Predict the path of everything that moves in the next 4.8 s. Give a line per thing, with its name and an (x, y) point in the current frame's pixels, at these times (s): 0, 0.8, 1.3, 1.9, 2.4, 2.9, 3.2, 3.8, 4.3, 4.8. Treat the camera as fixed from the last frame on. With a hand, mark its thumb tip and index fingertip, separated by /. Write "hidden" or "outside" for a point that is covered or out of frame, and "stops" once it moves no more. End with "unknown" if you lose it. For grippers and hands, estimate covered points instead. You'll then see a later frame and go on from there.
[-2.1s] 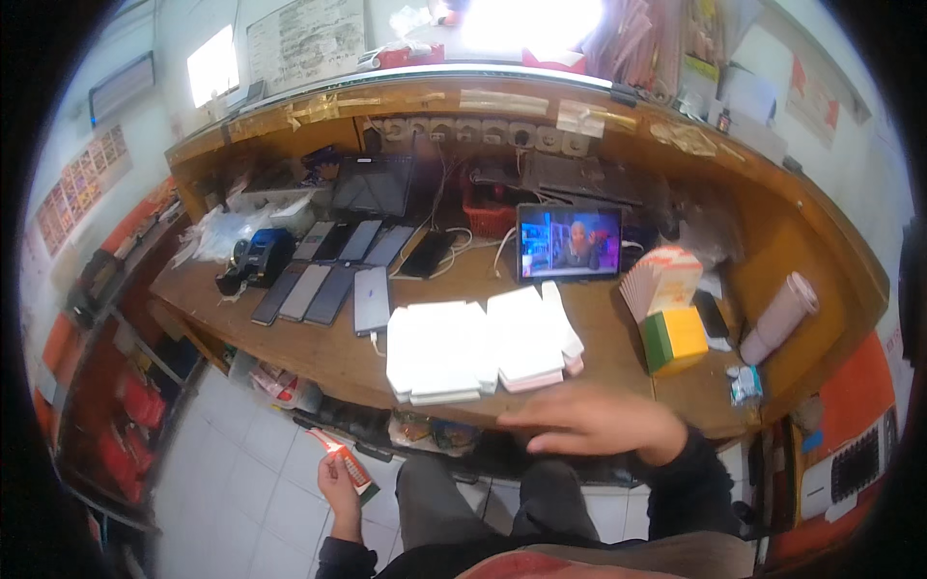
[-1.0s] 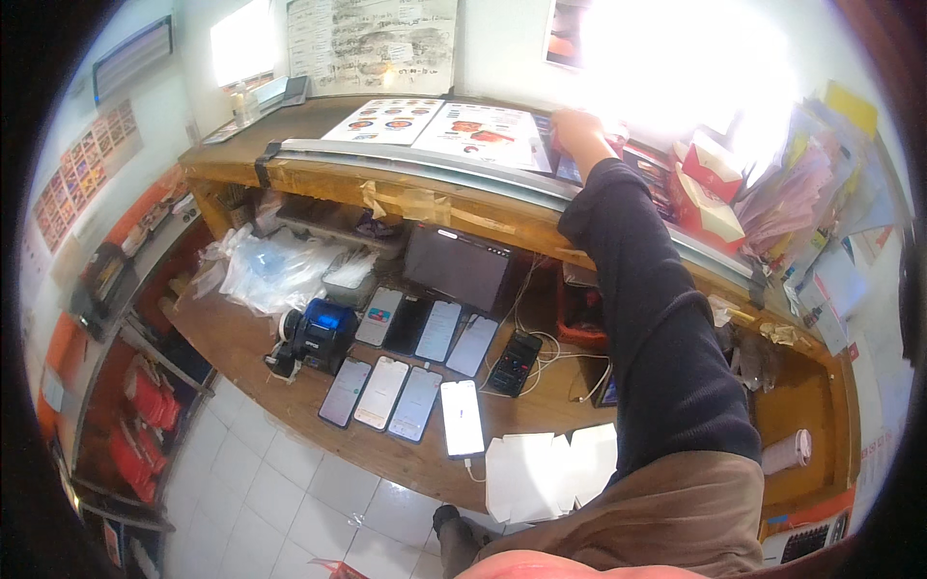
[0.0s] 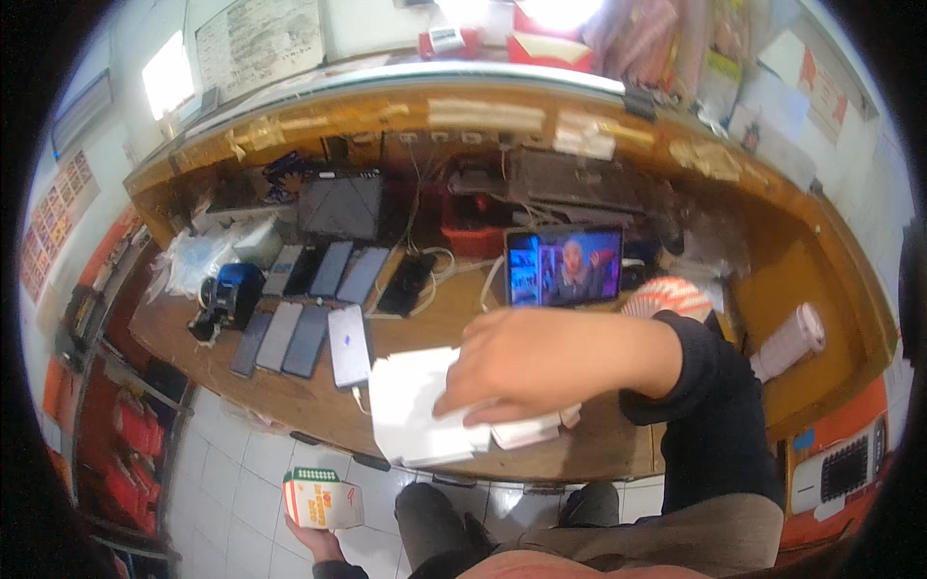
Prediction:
yellow, green and white folding food box: (323, 501) (496, 557) (512, 558) (539, 521) (537, 525) (538, 541) (531, 546) (535, 538) (528, 566) (535, 539)
left hand: (288, 513)/(299, 492) (427, 527)/(453, 528) (504, 536)/(501, 531) (514, 549)/(523, 536) (509, 553)/(517, 545) (509, 559)/(520, 548) outside (492, 548)/(493, 546) (510, 531)/(507, 497) (492, 482)/(494, 466)
right hand: (475, 422)/(451, 408) (528, 555)/(519, 544) (528, 549)/(521, 539) (528, 548)/(528, 546) (523, 548)/(523, 546) (524, 551)/(523, 547) (513, 555)/(511, 550) (523, 530)/(509, 494) (551, 511)/(548, 496) (545, 504)/(537, 498)

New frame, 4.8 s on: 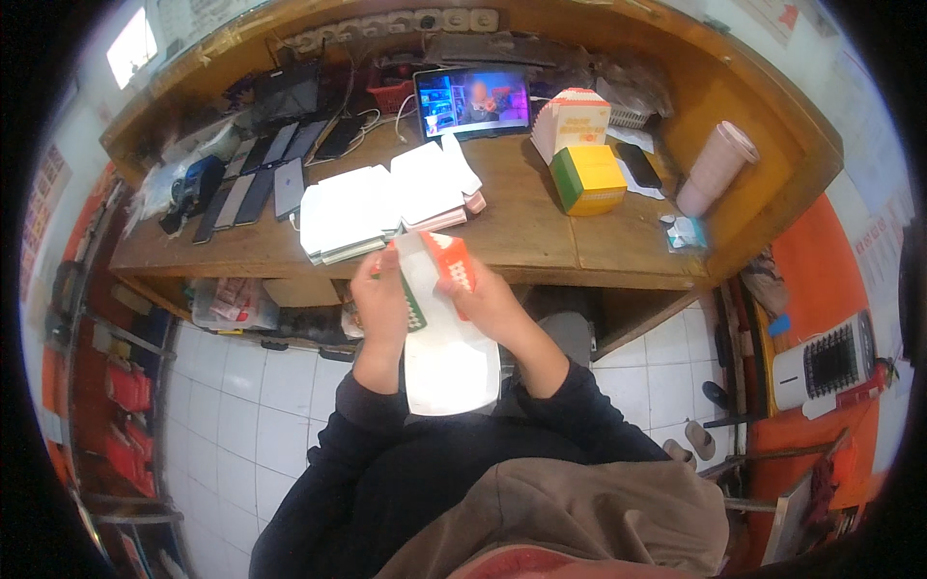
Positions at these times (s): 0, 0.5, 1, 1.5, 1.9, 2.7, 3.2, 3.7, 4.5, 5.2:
yellow, green and white folding food box: (443, 321) (442, 277) (454, 285) (634, 141) (571, 147) (583, 148) stops
yellow, green and white folding food box: (388, 195) (388, 195) (388, 195) (388, 195) (388, 195) (385, 189) (385, 168) (420, 349) (448, 356) (416, 357)
left hand: (393, 250)/(403, 250) (422, 259)/(424, 253) (434, 260)/(438, 245) (434, 236)/(409, 194) (386, 317)/(379, 290) (357, 351)/(350, 327) (337, 334)/(306, 307) (401, 332)/(393, 327) (425, 383)/(431, 355) (393, 355)/(399, 351)
right hand: (444, 268)/(445, 279) (473, 255)/(487, 221) (472, 273)/(486, 219) (602, 188)/(647, 165) (569, 185)/(584, 158) (347, 238)/(354, 226) (376, 179)/(349, 152) (442, 333)/(436, 318) (438, 366)/(435, 360) (424, 362)/(424, 332)

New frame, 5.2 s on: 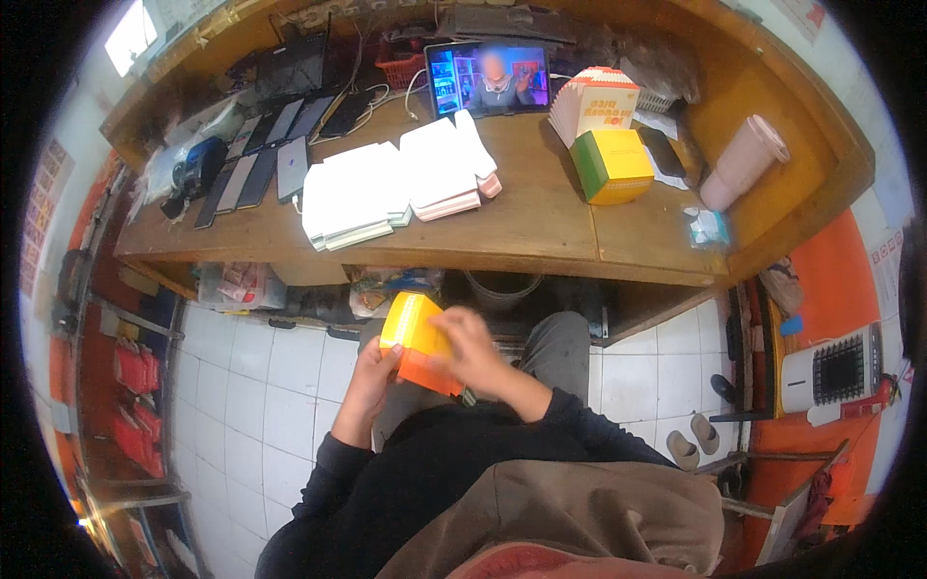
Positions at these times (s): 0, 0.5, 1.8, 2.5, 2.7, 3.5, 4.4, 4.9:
yellow, green and white folding food box: (426, 347) (437, 336) (465, 361) (444, 355) (445, 360) (436, 339) (397, 314) (410, 323)
left hand: (402, 345)/(408, 340) (421, 329)/(422, 320) (479, 360)/(471, 341) (428, 365)/(422, 362) (440, 382)/(432, 377) (430, 387)/(439, 389) (423, 328)/(419, 331) (444, 339)/(447, 326)
right hand: (434, 354)/(434, 322) (450, 334)/(457, 333) (495, 372)/(494, 355) (462, 369)/(457, 366) (454, 389)/(452, 390) (482, 341)/(486, 335) (439, 336)/(442, 334) (442, 331)/(442, 324)

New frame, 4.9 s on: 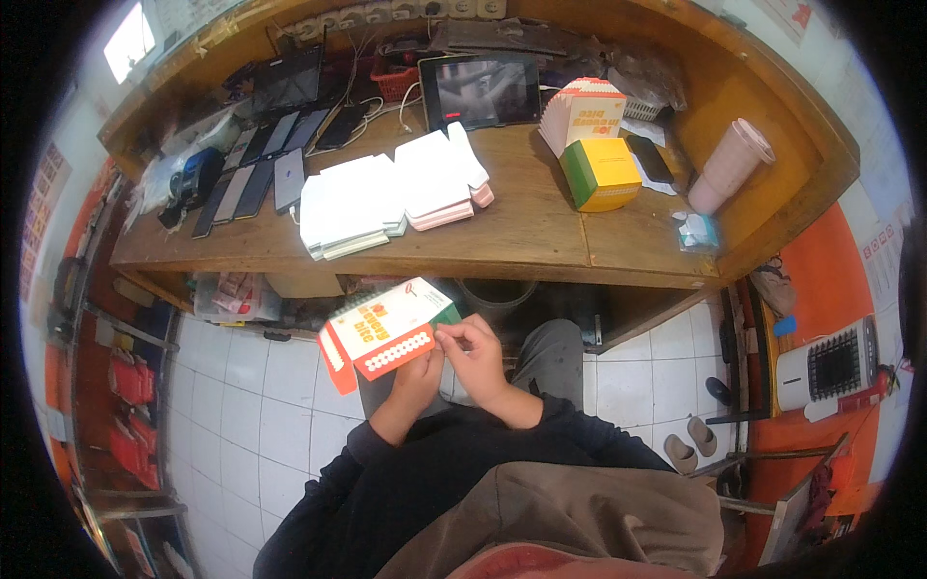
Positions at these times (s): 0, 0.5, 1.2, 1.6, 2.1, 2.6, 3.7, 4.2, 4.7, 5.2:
yellow, green and white folding food box: (406, 331) (458, 374) (437, 351) (418, 340) (402, 316) (404, 314) (449, 325) (447, 337) (434, 336) (432, 376)
left hand: (439, 346)/(442, 334) (425, 348)/(436, 343) (410, 331)/(414, 322) (409, 320)/(411, 311) (426, 321)/(418, 306) (422, 324)/(415, 306) (409, 341)/(415, 344) (422, 373)/(428, 363) (427, 396)/(430, 377) (393, 364)/(369, 357)
right hand: (437, 338)/(437, 331) (439, 328)/(428, 317) (443, 322)/(446, 320) (440, 328)/(441, 324) (430, 322)/(435, 326) (425, 324)/(430, 330) (448, 345)/(448, 337) (446, 385)/(442, 384) (439, 386)/(435, 379) (396, 319)/(387, 280)

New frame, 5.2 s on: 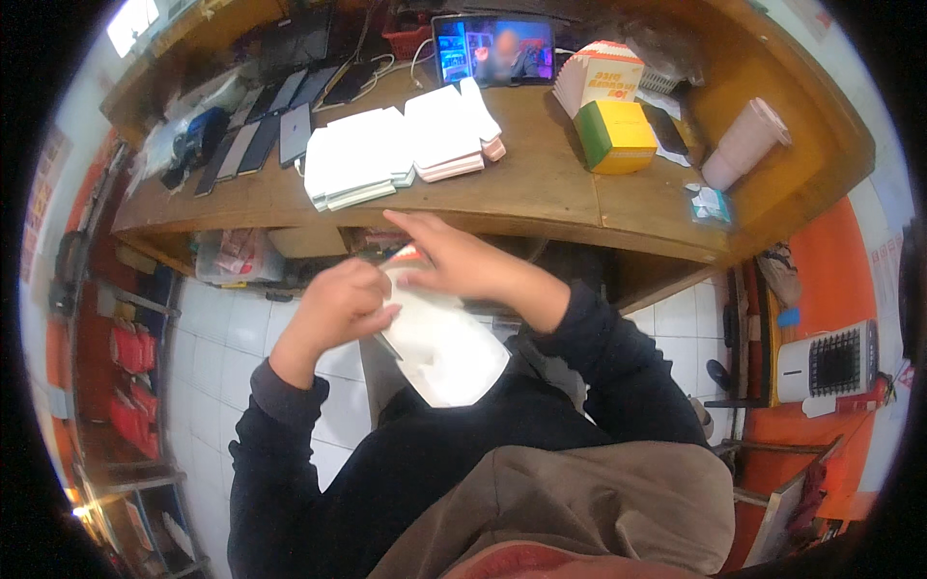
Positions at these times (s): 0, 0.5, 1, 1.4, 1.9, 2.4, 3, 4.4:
yellow, green and white folding food box: (435, 330) (439, 292) (408, 245) (414, 254) (454, 261) (633, 100) (608, 108) (611, 101)
yellow, green and white folding food box: (401, 140) (401, 140) (401, 140) (401, 140) (401, 140) (401, 140) (401, 140) (412, 304)
left hand: (394, 318)/(370, 309) (384, 205)/(394, 216) (370, 205)/(377, 205) (392, 233)/(373, 209) (400, 231)/(403, 201) (392, 262)/(386, 228) (392, 287)/(392, 258) (348, 286)/(334, 262)
right hand: (400, 270)/(392, 229) (426, 200)/(422, 225) (438, 231)/(433, 208) (441, 258)/(415, 228) (474, 308)/(454, 239) (623, 134)/(653, 111) (599, 135)/(630, 105) (424, 290)/(399, 263)

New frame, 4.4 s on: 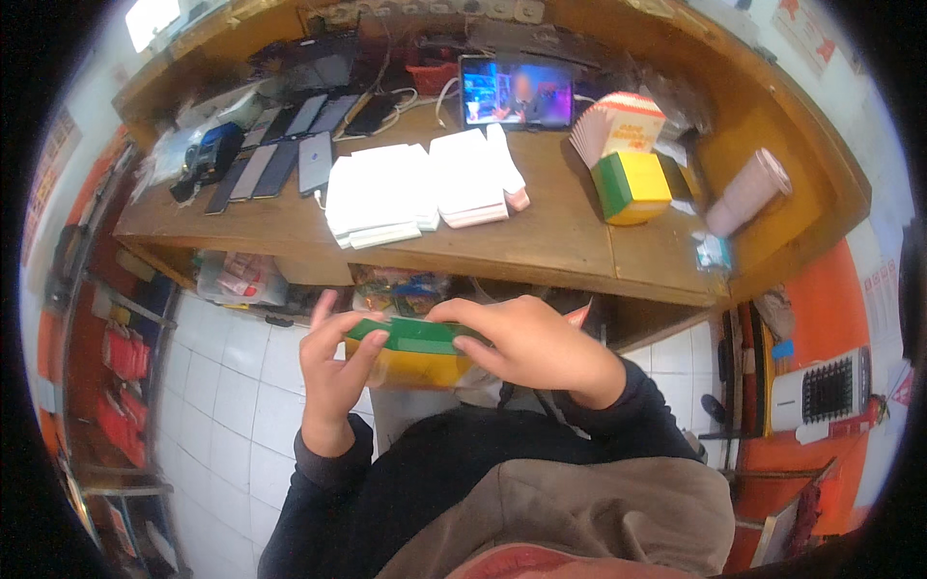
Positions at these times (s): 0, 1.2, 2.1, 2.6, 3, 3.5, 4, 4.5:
yellow, green and white folding food box: (442, 350) (469, 360) (419, 340) (438, 338) (446, 333) (446, 348) (433, 367) (438, 361)
left hand: (381, 331)/(366, 306) (447, 374)/(442, 354) (407, 330)/(408, 325) (422, 327)/(423, 311) (440, 330)/(438, 314) (447, 357)/(441, 337) (418, 373)/(411, 370) (434, 389)/(428, 380)
right hand: (461, 341)/(439, 315) (452, 359)/(451, 351) (444, 334)/(442, 327) (450, 342)/(458, 341) (444, 338)/(450, 342) (459, 362)/(458, 340) (450, 368)/(448, 364) (449, 392)/(445, 389)

